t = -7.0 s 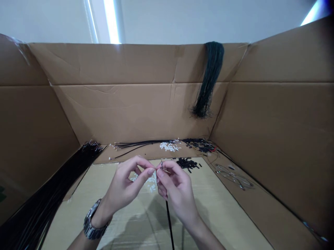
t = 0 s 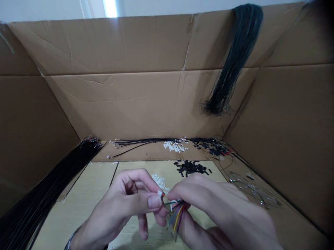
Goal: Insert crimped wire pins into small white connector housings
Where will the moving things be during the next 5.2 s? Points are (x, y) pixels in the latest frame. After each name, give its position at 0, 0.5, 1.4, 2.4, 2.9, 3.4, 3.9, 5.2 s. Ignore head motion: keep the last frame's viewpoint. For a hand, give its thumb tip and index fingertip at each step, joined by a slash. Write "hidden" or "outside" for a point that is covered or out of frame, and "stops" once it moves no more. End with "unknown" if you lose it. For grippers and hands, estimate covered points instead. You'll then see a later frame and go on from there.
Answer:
black cable with colored crimped wires: (180, 207) (181, 209) (183, 213) (186, 213) (187, 212) (186, 212) (192, 213) (186, 213)
left hand: (163, 196)/(159, 199) (163, 198)/(159, 201) (163, 203)/(157, 202) (160, 197)/(157, 196) stops
right hand: (180, 202)/(174, 210) (178, 200)/(173, 212) (175, 204)/(168, 213) (175, 201)/(171, 203) (176, 202)/(169, 204) (178, 202)/(169, 205) (174, 201)/(172, 203) (180, 205)/(174, 209)

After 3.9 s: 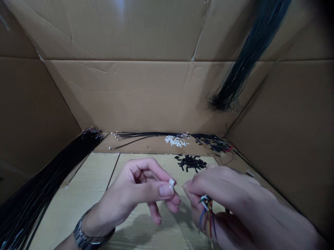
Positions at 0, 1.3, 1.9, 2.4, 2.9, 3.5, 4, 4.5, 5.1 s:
small white connector housing: (172, 183) (172, 183) (173, 185) (172, 188) (162, 171) (164, 172) (166, 173) (161, 172) (161, 173)
black cable with colored crimped wires: (207, 204) (203, 204) (197, 204) (193, 203) (185, 171) (192, 177) (189, 174) (185, 171) (184, 164)
left hand: (171, 187)/(168, 187) (172, 188)/(174, 189) (175, 190)/(172, 189) (175, 193)/(166, 193) (167, 176)/(163, 175) (159, 179)/(160, 165) (158, 165)/(162, 185) (169, 172)/(172, 190) (166, 177)/(175, 192)
right hand: (186, 192)/(185, 193) (198, 196)/(187, 200) (192, 190)/(183, 194) (188, 189)/(179, 197) (179, 175)/(172, 163) (186, 174)/(179, 182) unknown

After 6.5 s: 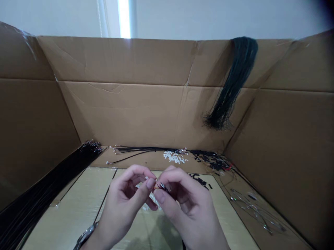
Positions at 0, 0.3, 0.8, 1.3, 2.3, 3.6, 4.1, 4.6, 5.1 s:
small white connector housing: hidden (149, 180) (149, 184) (155, 182) (157, 186) (154, 200) (143, 201) (143, 197) (142, 198)
black cable with colored crimped wires: (163, 187) (168, 180) (167, 181) (175, 181) (185, 200) (178, 202) (163, 194) (163, 198) (166, 228)
left hand: (157, 179)/(156, 181) (155, 181)/(155, 181) (153, 187)/(151, 178) (154, 185)/(154, 175) (155, 183)/(159, 184) (157, 201)/(150, 222) (146, 200)/(136, 213) (149, 198)/(132, 216) (142, 198)/(135, 214)
right hand: (154, 188)/(154, 193) (160, 180)/(161, 187) (158, 179)/(161, 186) (167, 178)/(166, 185) (166, 190)/(169, 197) (163, 194)/(164, 200) (156, 195)/(157, 201) (147, 197)/(152, 201) (140, 202)/(146, 199)

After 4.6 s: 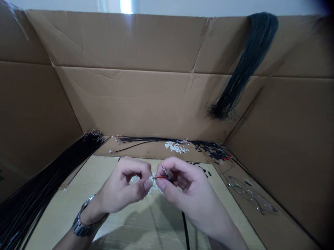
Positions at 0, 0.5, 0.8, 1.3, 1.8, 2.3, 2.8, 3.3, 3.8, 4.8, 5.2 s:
small white connector housing: (151, 179) (150, 180) (149, 176) (151, 176) (155, 184) (157, 183) (155, 183) (154, 181) (156, 187) stops
black cable with colored crimped wires: (171, 181) (175, 206) (173, 181) (185, 212) (181, 191) (182, 192) (174, 178) (183, 223) (176, 186) (179, 196) (182, 196)
left hand: (158, 180)/(141, 196) (149, 180)/(143, 194) (152, 177)/(136, 194) (155, 174)/(142, 190) (158, 183)/(147, 199) (162, 181)/(148, 197) (156, 182)/(146, 200) (158, 178)/(144, 197) (158, 183)/(144, 194) (162, 187)/(142, 195) (160, 186)/(143, 195)
right hand: (155, 180)/(160, 183) (149, 183)/(155, 181) (155, 175)/(154, 175) (160, 171)/(162, 177) (167, 182)/(169, 191) (169, 183)/(169, 188) (165, 177)/(161, 186) (169, 177)/(169, 188) (169, 185)/(172, 195) (170, 187)/(172, 198) (172, 186)/(173, 198)

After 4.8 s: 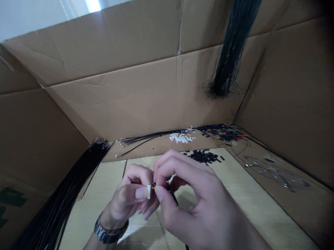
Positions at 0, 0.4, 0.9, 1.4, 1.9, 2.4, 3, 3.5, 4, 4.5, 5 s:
small white connector housing: (149, 192) (150, 191) (151, 191) (154, 192) (154, 186) (150, 189) (152, 184) (147, 185) (149, 185) (151, 187) (156, 192)
black cable with colored crimped wires: (173, 196) (175, 196) (178, 198) (182, 198) (187, 225) (184, 230) (181, 216) (174, 210) (181, 229) (187, 237) (195, 241)
left hand: (149, 190)/(137, 200) (148, 189)/(138, 200) (151, 186)/(142, 200) (153, 188)/(149, 203) (156, 184)/(145, 202) (150, 188)/(141, 203) (151, 180)/(144, 195) (147, 181)/(139, 198) (148, 181)/(146, 196) (150, 184)/(147, 202) (159, 190)/(146, 200)
right hand: (163, 188)/(163, 201) (164, 186)/(164, 200) (164, 189)/(166, 201) (164, 189)/(168, 203) (160, 177)/(160, 195) (160, 183)/(159, 195) (160, 173)/(159, 185) (154, 180)/(154, 188) (158, 184)/(159, 193) (163, 191)/(163, 200) (170, 194)/(168, 202)

